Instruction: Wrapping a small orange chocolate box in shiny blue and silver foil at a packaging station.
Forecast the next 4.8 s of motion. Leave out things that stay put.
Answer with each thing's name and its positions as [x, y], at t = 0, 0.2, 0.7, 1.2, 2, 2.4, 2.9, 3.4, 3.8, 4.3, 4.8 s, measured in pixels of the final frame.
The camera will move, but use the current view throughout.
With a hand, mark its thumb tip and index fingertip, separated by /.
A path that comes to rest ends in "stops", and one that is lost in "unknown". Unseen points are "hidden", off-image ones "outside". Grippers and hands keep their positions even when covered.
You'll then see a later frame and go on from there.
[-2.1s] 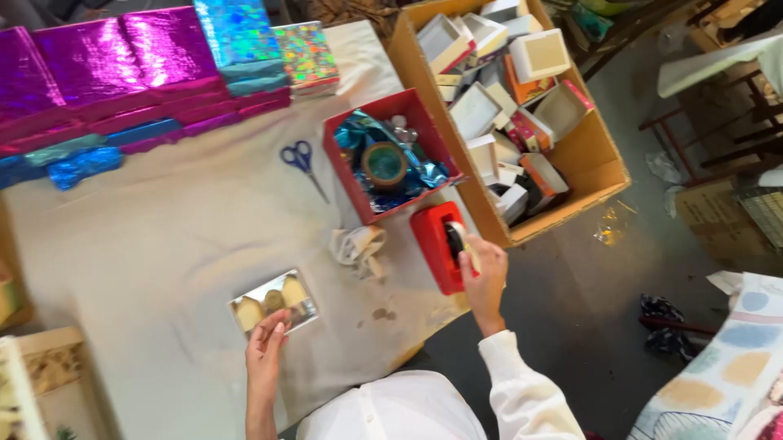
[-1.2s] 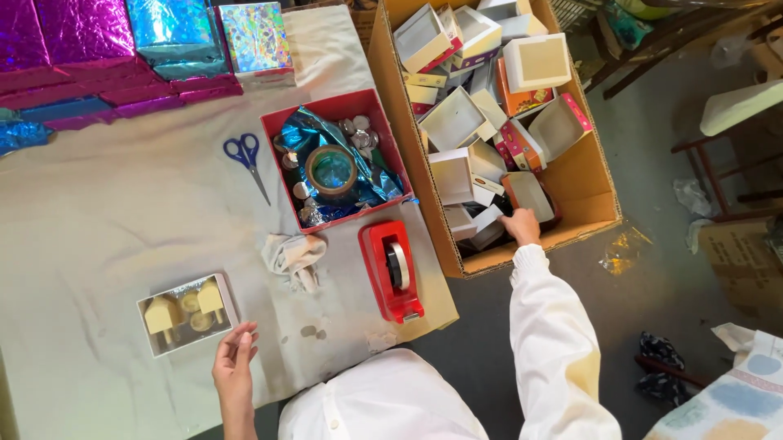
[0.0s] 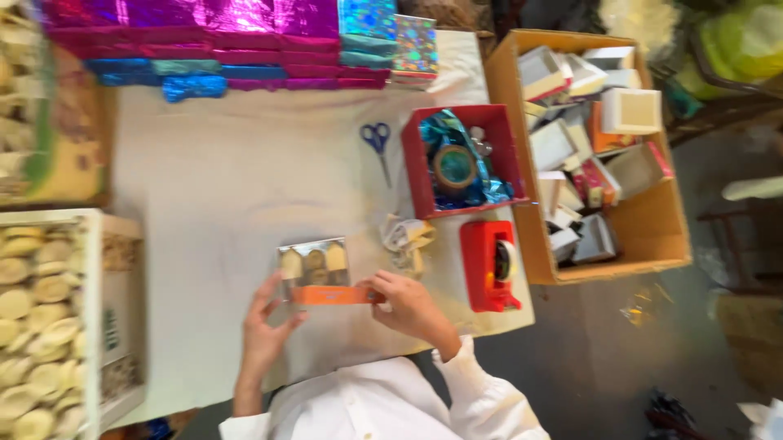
orange chocolate box lid: [330, 295] [311, 298] [315, 299] [317, 289] [309, 278] [307, 276] [309, 276] [311, 276] [310, 276] [305, 270] [315, 275]
left hand: [304, 311]/[280, 274] [297, 313]/[284, 287] [292, 311]/[280, 297] [286, 302]/[283, 288] [283, 291]/[277, 281] [280, 289]/[276, 280] [282, 291]/[278, 283] [281, 288]/[278, 278] [278, 287]/[275, 274] [320, 293]/[304, 249] [313, 292]/[289, 258]
right hand: [376, 305]/[358, 284] [359, 306]/[341, 284] [365, 298]/[364, 284] [363, 284]/[364, 275] [353, 273]/[356, 265] [350, 271]/[353, 263] [349, 271]/[352, 264] [350, 274]/[352, 267] [345, 273]/[351, 264] [313, 273]/[321, 240] [350, 261]/[363, 239]

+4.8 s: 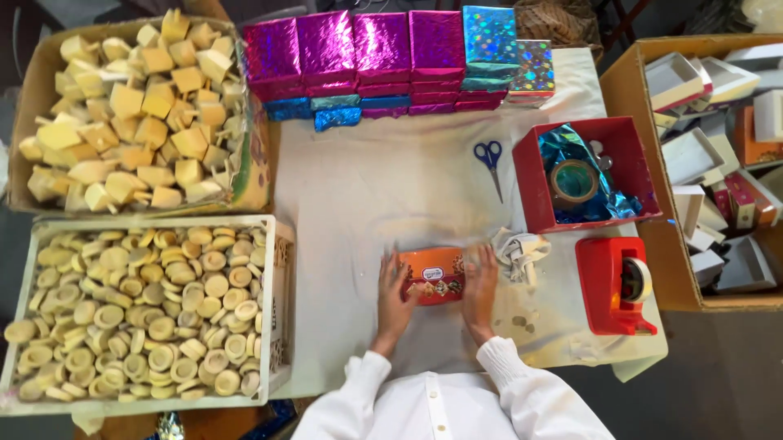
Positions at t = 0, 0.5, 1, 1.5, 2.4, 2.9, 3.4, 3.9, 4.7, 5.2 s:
orange chocolate box lid: [432, 275] [427, 272] [421, 264] [418, 264] [420, 255] stops
cardboard box of foil scraps: [184, 424] [184, 424] [184, 424] [184, 424] [184, 424] [184, 424] [184, 424] outside [162, 422] [155, 431]
left hand: [427, 291]/[407, 257] [401, 279]/[395, 267] [396, 276]/[389, 262] [398, 270]/[387, 247] [349, 325]/[344, 312] outside outside [190, 418]/[159, 424] [263, 376]/[258, 379] [201, 395]/[173, 388]
right hand: [463, 265]/[475, 245] [457, 273]/[460, 265] [447, 270]/[455, 259] [426, 276]/[445, 246] [498, 296]/[496, 287] [451, 323]/[444, 310] [435, 323]/[429, 311] [378, 324]/[374, 313] [362, 339]/[359, 329] [368, 343]/[365, 332]

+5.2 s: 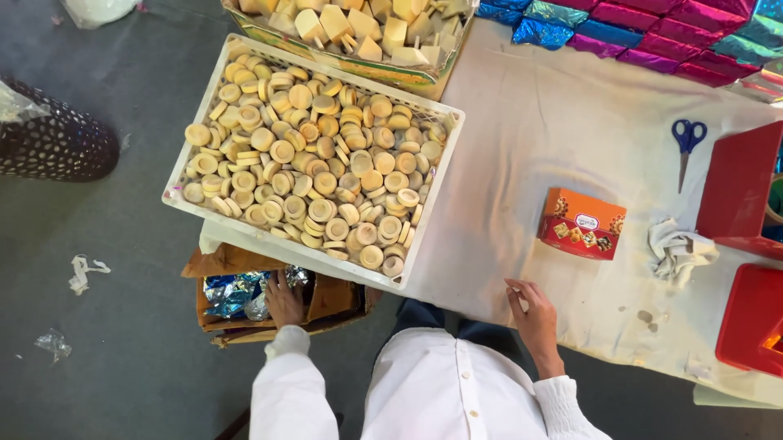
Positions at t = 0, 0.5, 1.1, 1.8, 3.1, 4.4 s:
left hand: [302, 281]/[280, 265] [348, 299]/[314, 291] [274, 310]/[264, 313] [273, 310]/[269, 303] [295, 315]/[281, 296] [252, 311]/[257, 310]
right hand: [508, 291]/[507, 281] [506, 291]/[505, 281] [508, 292]/[506, 282] [502, 290]/[499, 280] [509, 313]/[504, 302] [500, 302]/[495, 293]

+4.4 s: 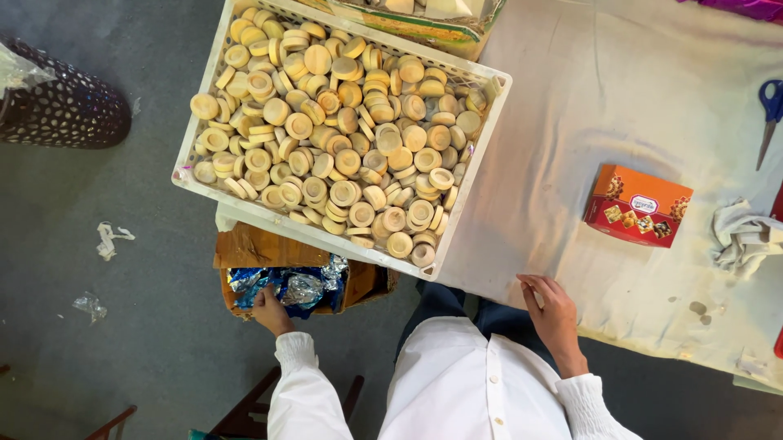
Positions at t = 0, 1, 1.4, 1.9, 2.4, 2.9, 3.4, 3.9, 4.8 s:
large blue and silver foil sheet: hidden [318, 283] [304, 273] [354, 279] [408, 294] [436, 300] [451, 299] [618, 240] [600, 240]
crumpled teal and silver foil piece: hidden [289, 296] [316, 297] [377, 314] [358, 311] [405, 326] [391, 340] [268, 272] hidden
small blue foil scrap: hidden hidden hidden hidden [294, 340] [250, 380] [90, 421] hidden hidden
left hand: [267, 284]/[272, 283] [280, 298]/[271, 296] [313, 300]/[309, 289] [361, 308]/[364, 294] [338, 307]/[324, 293] [401, 326]/[391, 299] [397, 328]/[392, 305] [274, 277]/[266, 280] [309, 302]/[300, 301]
right hand: [524, 287]/[519, 278] [520, 286]/[515, 276] [457, 295]/[453, 281] [381, 285]/[379, 258] [437, 289]/[433, 283] [453, 283]/[450, 278] [481, 283]/[482, 277] [625, 269]/[628, 271] [634, 271]/[638, 267]

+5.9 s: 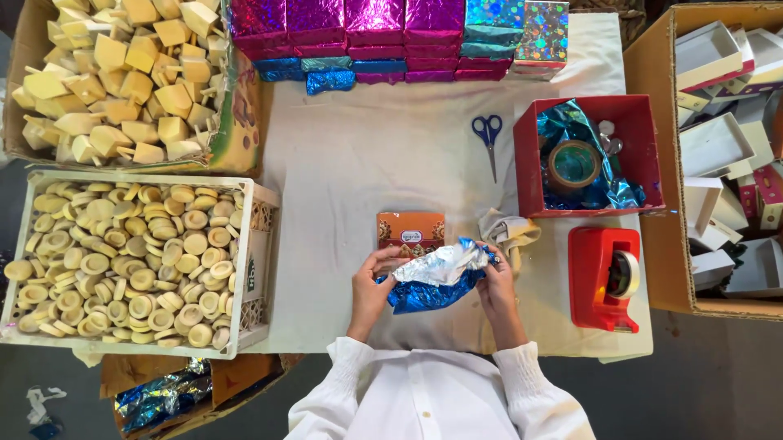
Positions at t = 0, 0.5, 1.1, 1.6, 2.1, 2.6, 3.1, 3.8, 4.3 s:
large blue and silver foil sheet: [437, 276] [437, 284] [437, 269] [443, 268] [454, 299] [434, 297] [422, 310] [425, 317] [431, 319]
small silver and light blue foil strip: hidden [429, 232] [400, 244] [385, 239] [374, 240] hidden hidden hidden hidden
left hand: [400, 274]/[391, 246] [431, 263]/[402, 231] [385, 251]/[384, 237] [372, 246]/[374, 249] [373, 257]/[372, 254] [424, 282]/[433, 275] [414, 286]/[408, 266] [413, 285]/[408, 273] [425, 283]/[424, 266]
right hand: [481, 257]/[480, 244] [459, 265]/[464, 255] [482, 280]/[478, 258] [501, 259]/[493, 255] [480, 274]/[497, 244] [437, 272]/[439, 264] [423, 282]/[421, 274] [426, 287]/[425, 280] [441, 283]/[440, 278]

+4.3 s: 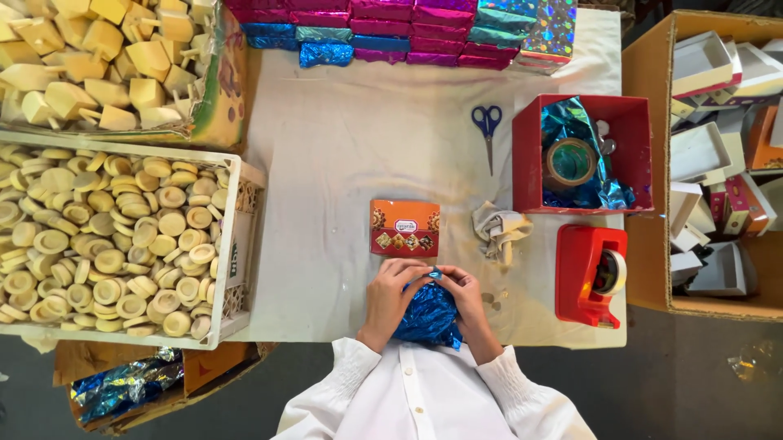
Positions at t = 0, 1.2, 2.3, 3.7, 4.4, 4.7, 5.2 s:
large blue and silver foil sheet: [429, 313] [662, 331] [448, 308] [441, 273] [423, 280] [429, 282] [455, 283]
left hand: [428, 279]/[429, 261] [385, 283]/[388, 275] [449, 293]/[445, 277] [409, 280]/[403, 251] [402, 273]/[396, 242] [391, 264]/[379, 236] [398, 292]/[393, 284]
right hand: [438, 276]/[436, 270] [694, 297]/[690, 294] [460, 278]/[458, 254] [471, 257]/[472, 252] [455, 259]/[444, 245] [463, 249]/[464, 252] [525, 223]/[523, 217]

